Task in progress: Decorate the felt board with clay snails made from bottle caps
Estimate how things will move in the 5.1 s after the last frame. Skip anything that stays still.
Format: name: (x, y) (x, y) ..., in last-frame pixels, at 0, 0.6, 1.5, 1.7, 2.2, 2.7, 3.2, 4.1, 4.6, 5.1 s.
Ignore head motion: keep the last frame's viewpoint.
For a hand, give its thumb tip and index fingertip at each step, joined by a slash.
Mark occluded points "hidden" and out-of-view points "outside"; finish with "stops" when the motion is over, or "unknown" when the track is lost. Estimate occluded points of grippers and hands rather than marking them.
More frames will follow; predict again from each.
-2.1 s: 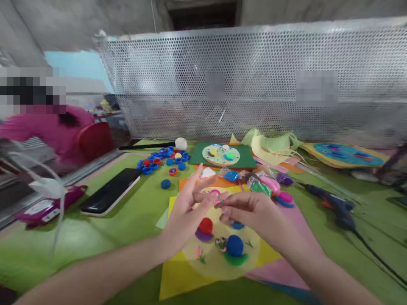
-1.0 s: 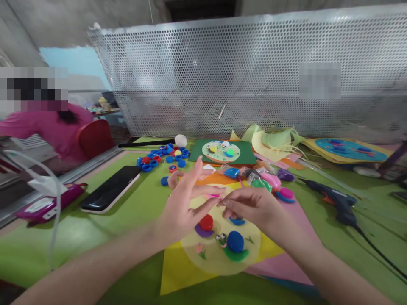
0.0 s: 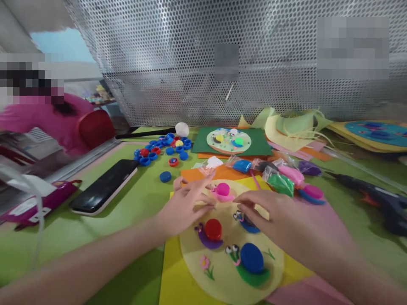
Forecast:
left hand: (213, 205)/(217, 170) (213, 207)/(222, 181) (196, 208)/(219, 180) (199, 210)/(223, 186) (198, 208)/(218, 181) (199, 211)/(217, 182) (197, 214)/(215, 185) (200, 216)/(216, 184) (197, 214)/(214, 186) (200, 203)/(210, 177)
right hand: (244, 205)/(241, 213) (239, 223)/(216, 211) (237, 227)/(217, 215) (239, 230)/(216, 215) (241, 227)/(217, 208) (242, 232)/(214, 207) (242, 233)/(214, 207) (240, 235)/(213, 206) (239, 233)/(214, 202) (264, 181)/(258, 164)

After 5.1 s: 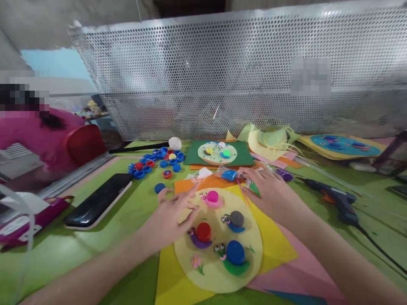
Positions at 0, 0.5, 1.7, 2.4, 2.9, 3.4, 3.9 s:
plastic bag of green clay: (253, 187) hidden (226, 205) (252, 185) (247, 191) hidden hidden
left hand: (193, 210)/(200, 187) (213, 195)/(214, 167) (217, 193)/(191, 158) (211, 186)/(191, 162) (212, 188)/(193, 162) (213, 185)/(207, 172) (220, 197)/(205, 171)
right hand: (245, 187)/(240, 174) (244, 187)/(235, 166) (227, 207)/(216, 186) (253, 191)/(251, 177) (243, 190)/(242, 173) (234, 193)/(229, 178) (231, 197)/(226, 183)

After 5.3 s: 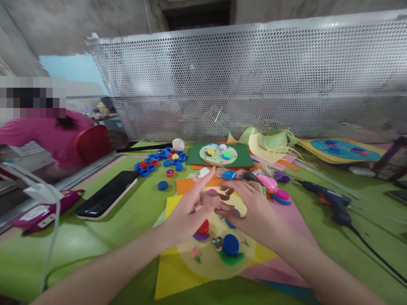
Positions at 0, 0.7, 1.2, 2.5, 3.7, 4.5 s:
left hand: (218, 198)/(212, 169) (232, 231)/(226, 177) (222, 211)/(219, 172) (229, 218)/(223, 182) (229, 204)/(221, 186) (232, 218)/(203, 177)
right hand: (225, 207)/(222, 191) (223, 213)/(221, 193) (229, 211)/(222, 186) (231, 211)/(221, 196) (225, 214)/(218, 195) (233, 213)/(225, 180)

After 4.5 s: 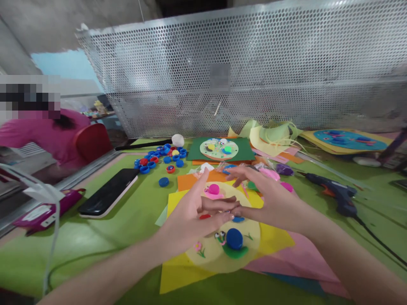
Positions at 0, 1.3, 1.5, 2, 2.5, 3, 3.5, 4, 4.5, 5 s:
tiny piece of green clay: hidden (225, 206) (224, 203) (220, 200) (216, 192) (200, 201) (198, 201) (199, 200) (199, 201) (200, 203)
left hand: (234, 213)/(204, 172) (230, 205)/(219, 178) (228, 199)/(213, 175) (217, 181)/(225, 179) (200, 169)/(217, 173) (185, 193)/(193, 166) (193, 197)/(197, 171) (193, 197)/(198, 173) (194, 199)/(200, 173) (194, 204)/(200, 173)
right hand: (235, 208)/(226, 174) (232, 206)/(221, 195) (230, 206)/(218, 203) (233, 199)/(226, 200) (230, 194)/(225, 197) (211, 203)/(207, 207) (210, 205)/(204, 208) (210, 204)/(207, 209) (210, 206)/(206, 209) (211, 203)/(207, 205)

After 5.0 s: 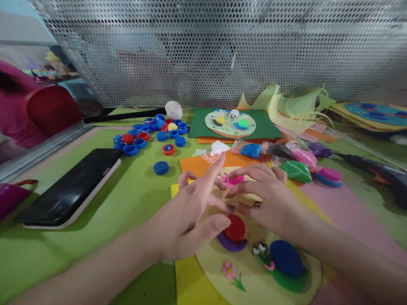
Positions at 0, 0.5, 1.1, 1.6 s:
tiny piece of green clay: (228, 205) hidden hidden (237, 209)
left hand: (236, 221)/(227, 156) (238, 227)/(236, 159) (234, 216)/(231, 164) (224, 213)/(232, 158)
right hand: (234, 198)/(230, 201) (233, 199)/(230, 199) (240, 200)/(232, 189) (257, 196)/(240, 185)

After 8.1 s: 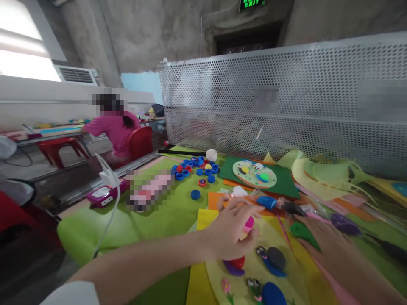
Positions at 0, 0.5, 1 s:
plastic bag of green clay: (303, 233) (277, 240) (280, 246)
left hand: (251, 232)/(262, 213) (251, 234)/(260, 221) (254, 235)/(262, 222)
right hand: (299, 233)/(294, 218) (282, 252)/(273, 224) (284, 251)/(273, 227)

